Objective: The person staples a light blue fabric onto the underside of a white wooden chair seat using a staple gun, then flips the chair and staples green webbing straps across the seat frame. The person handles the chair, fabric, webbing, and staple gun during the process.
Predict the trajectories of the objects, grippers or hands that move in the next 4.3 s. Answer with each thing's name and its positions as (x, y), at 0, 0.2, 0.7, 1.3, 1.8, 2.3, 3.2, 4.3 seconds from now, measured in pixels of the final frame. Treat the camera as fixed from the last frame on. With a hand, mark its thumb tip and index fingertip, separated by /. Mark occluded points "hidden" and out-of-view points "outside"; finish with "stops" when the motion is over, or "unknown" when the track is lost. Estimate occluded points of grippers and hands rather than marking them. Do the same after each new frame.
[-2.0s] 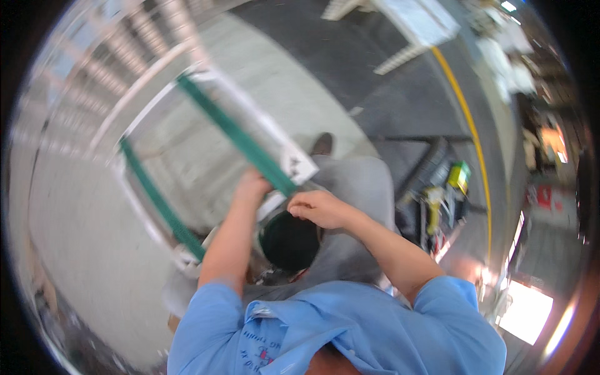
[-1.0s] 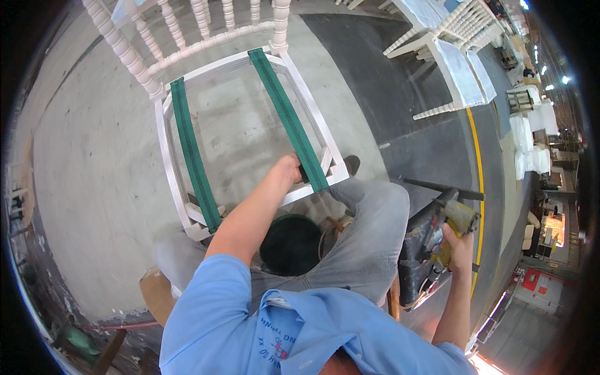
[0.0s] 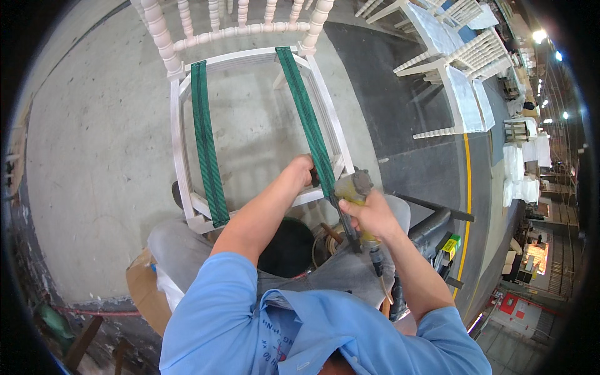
yellow pneumatic staple gun: (356, 204) (356, 207) (382, 206) (392, 210) (363, 200) (356, 200) (458, 252) (431, 263)
red-handled scissors: hidden hidden hidden hidden hidden hidden (440, 304) (415, 288)
green webbing strap: (307, 117) (309, 119) (297, 116) (301, 126) (307, 119) (306, 116) (319, 127) (319, 130)
left hand: (322, 155)/(330, 158) (323, 157)/(332, 159) (297, 160)/(289, 162) (324, 214)/(318, 203) (320, 155)/(324, 165) (322, 154)/(326, 164) (329, 183)/(321, 186) (315, 190)/(304, 179)
right hand: (339, 203)/(347, 202) (339, 205)/(346, 204) (370, 199)/(369, 196) (379, 202)/(377, 201) (349, 193)/(351, 188) (343, 194)/(347, 191) (457, 242)/(454, 238) (408, 294)/(415, 289)

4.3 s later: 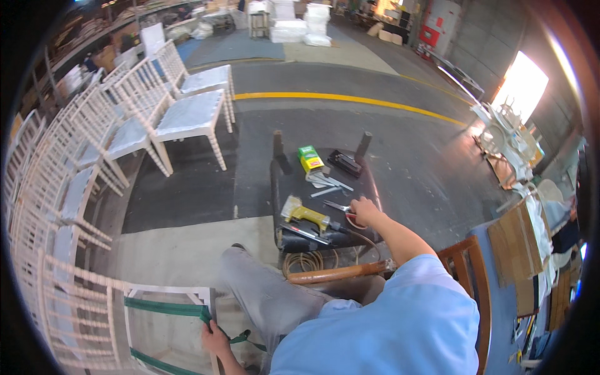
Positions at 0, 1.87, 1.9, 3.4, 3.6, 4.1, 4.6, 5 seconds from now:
red-handled scissors: (347, 212) (207, 304) (206, 304) hidden hidden hidden hidden hidden
green webbing strap: (167, 307) (163, 307) (164, 308) (156, 326) stops
long green webbing strap: (258, 346) (236, 338) (234, 339) (220, 332) (228, 335) (189, 329) (208, 353) (215, 358)
green webbing offcut: hidden hidden hidden (177, 319) (164, 325) (139, 232) hidden hidden
left hand: (210, 318)/(205, 320) (190, 326)/(196, 321) (188, 327)/(194, 323) (199, 341)/(180, 332) (252, 344)/(234, 333) (196, 352)/(205, 350) (194, 366)/(195, 357) (212, 366)/(210, 363)
right hand: (355, 218)/(353, 207) (218, 297)/(207, 296) (217, 295)/(206, 293) (202, 333)/(200, 331) (188, 337)/(186, 337) (140, 236)/(139, 249) (219, 362)/(221, 363) (205, 356)/(204, 357)

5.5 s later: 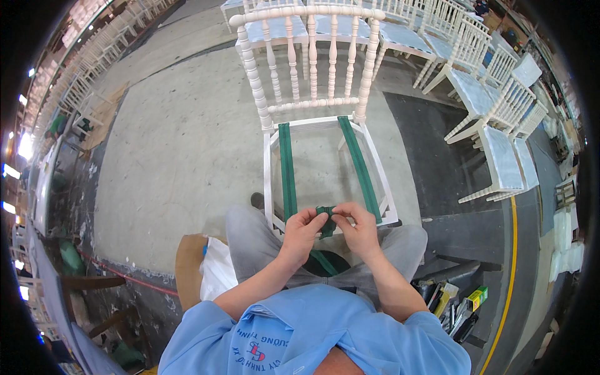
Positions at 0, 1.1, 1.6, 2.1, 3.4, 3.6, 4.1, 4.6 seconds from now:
yellow pneumatic staple gun: (445, 297) hidden hidden hidden (417, 167) (344, 120) (313, 117) (314, 117)
long green webbing strap: (325, 222) (323, 179) (324, 180) (325, 182) (326, 181) stops
left hand: (325, 214)/(327, 215) (315, 153)/(313, 142) (319, 140)/(315, 124) stops
right hand: (336, 216)/(336, 210) (317, 123)/(319, 123) (316, 123)/(319, 123) (442, 225)/(442, 225) (434, 181)/(436, 178) (356, 130)/(360, 133) (319, 120)/(324, 125) (321, 121)/(324, 125)

